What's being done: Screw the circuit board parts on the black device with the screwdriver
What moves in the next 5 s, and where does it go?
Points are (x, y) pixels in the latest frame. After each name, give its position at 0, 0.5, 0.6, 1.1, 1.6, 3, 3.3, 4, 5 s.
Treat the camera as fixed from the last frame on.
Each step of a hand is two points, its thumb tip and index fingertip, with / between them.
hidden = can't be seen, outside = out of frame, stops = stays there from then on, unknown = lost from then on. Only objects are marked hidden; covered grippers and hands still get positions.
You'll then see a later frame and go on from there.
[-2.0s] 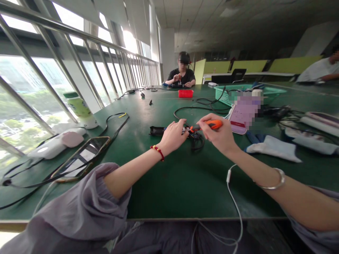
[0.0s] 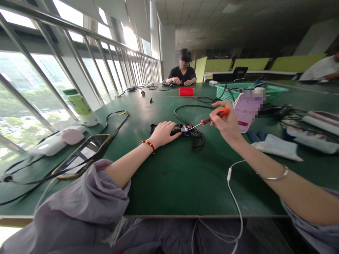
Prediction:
orange and black screwdriver: (211, 119) (212, 121) (211, 122) (209, 119) (211, 125) (208, 118) (211, 122) (196, 147) (213, 121)
right hand: (209, 114)/(213, 109) (209, 113)/(212, 111) (208, 116)/(212, 109) (208, 117)/(216, 106) (206, 117)/(214, 107) (207, 116)/(213, 104) (208, 115)/(209, 114) (188, 143)/(188, 145) (208, 110)/(200, 122)

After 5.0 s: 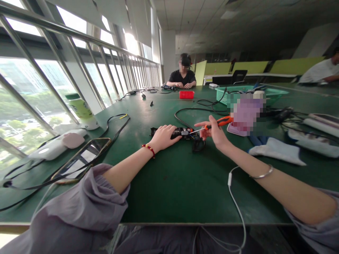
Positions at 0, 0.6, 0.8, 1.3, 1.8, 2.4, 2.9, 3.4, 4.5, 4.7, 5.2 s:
right hand: (208, 115)/(200, 127) (210, 116)/(210, 121) (210, 116)/(212, 120) (206, 119)/(208, 124) (205, 121)/(208, 125) (208, 120)/(211, 124) (210, 117)/(213, 119) (212, 115)/(215, 117) stops

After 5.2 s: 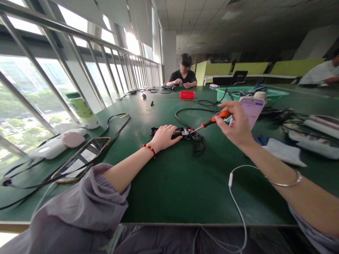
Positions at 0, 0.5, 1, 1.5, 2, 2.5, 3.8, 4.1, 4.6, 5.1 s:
orange and black screwdriver: (211, 121) (213, 126) (210, 120) (212, 123) (211, 121) (200, 118) (205, 124) (198, 119) stops
left hand: (182, 136)/(177, 132) (182, 137)/(177, 132) (181, 137)/(177, 131) (181, 137)/(177, 131) (207, 128)/(213, 119) (204, 124)/(202, 121) (204, 128)/(202, 127) (202, 124)/(199, 123) (202, 124)/(198, 124) (199, 122)/(197, 123)
right hand: (216, 117)/(218, 115) (214, 118)/(216, 116) (214, 119)/(216, 112) (215, 116)/(219, 112) (209, 117)/(216, 110) (239, 109)/(245, 94) (209, 127)/(205, 114) (237, 109)/(244, 96) (233, 116)/(243, 104) (203, 133)/(207, 137)

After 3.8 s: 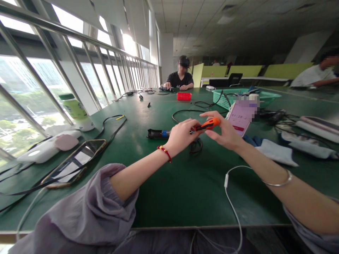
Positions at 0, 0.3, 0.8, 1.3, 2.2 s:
orange and black screwdriver: (202, 127) (195, 121) (194, 121) (194, 120) (209, 131)
left hand: (201, 131)/(199, 130) (199, 127)/(196, 126) (199, 126)/(195, 126) (196, 125)/(194, 125) (183, 136)/(180, 129)
right hand: (206, 129)/(202, 117) (232, 112)/(239, 99) (228, 118)/(238, 107) (200, 135)/(204, 139) (207, 128)/(213, 122)

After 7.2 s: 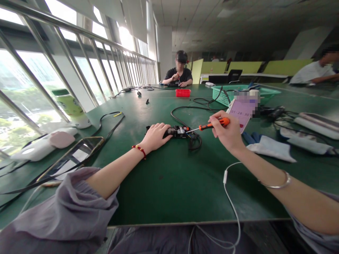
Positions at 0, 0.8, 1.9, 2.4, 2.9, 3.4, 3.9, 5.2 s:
orange and black screwdriver: (209, 126) (209, 125) (199, 136) (206, 121) (212, 125) (211, 127) (211, 127) (208, 126)
right hand: (210, 117)/(211, 124) (208, 118)/(210, 124) (197, 127)/(199, 132) (203, 122)/(208, 122) (208, 121)/(217, 126) (207, 123)/(213, 127) (207, 121)/(214, 127) (210, 119)/(212, 120)

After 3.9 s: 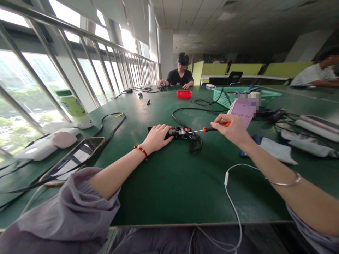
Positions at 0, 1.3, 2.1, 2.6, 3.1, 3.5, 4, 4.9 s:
orange and black screwdriver: (212, 128) (210, 128) (210, 127) (208, 122) (209, 126) stops
right hand: (209, 123)/(216, 129) (212, 121)/(214, 122) (213, 121)/(215, 122) (214, 122)/(217, 117) (210, 123)/(215, 117) (211, 122)/(215, 117) (210, 124)/(215, 115) (209, 124)/(212, 119)

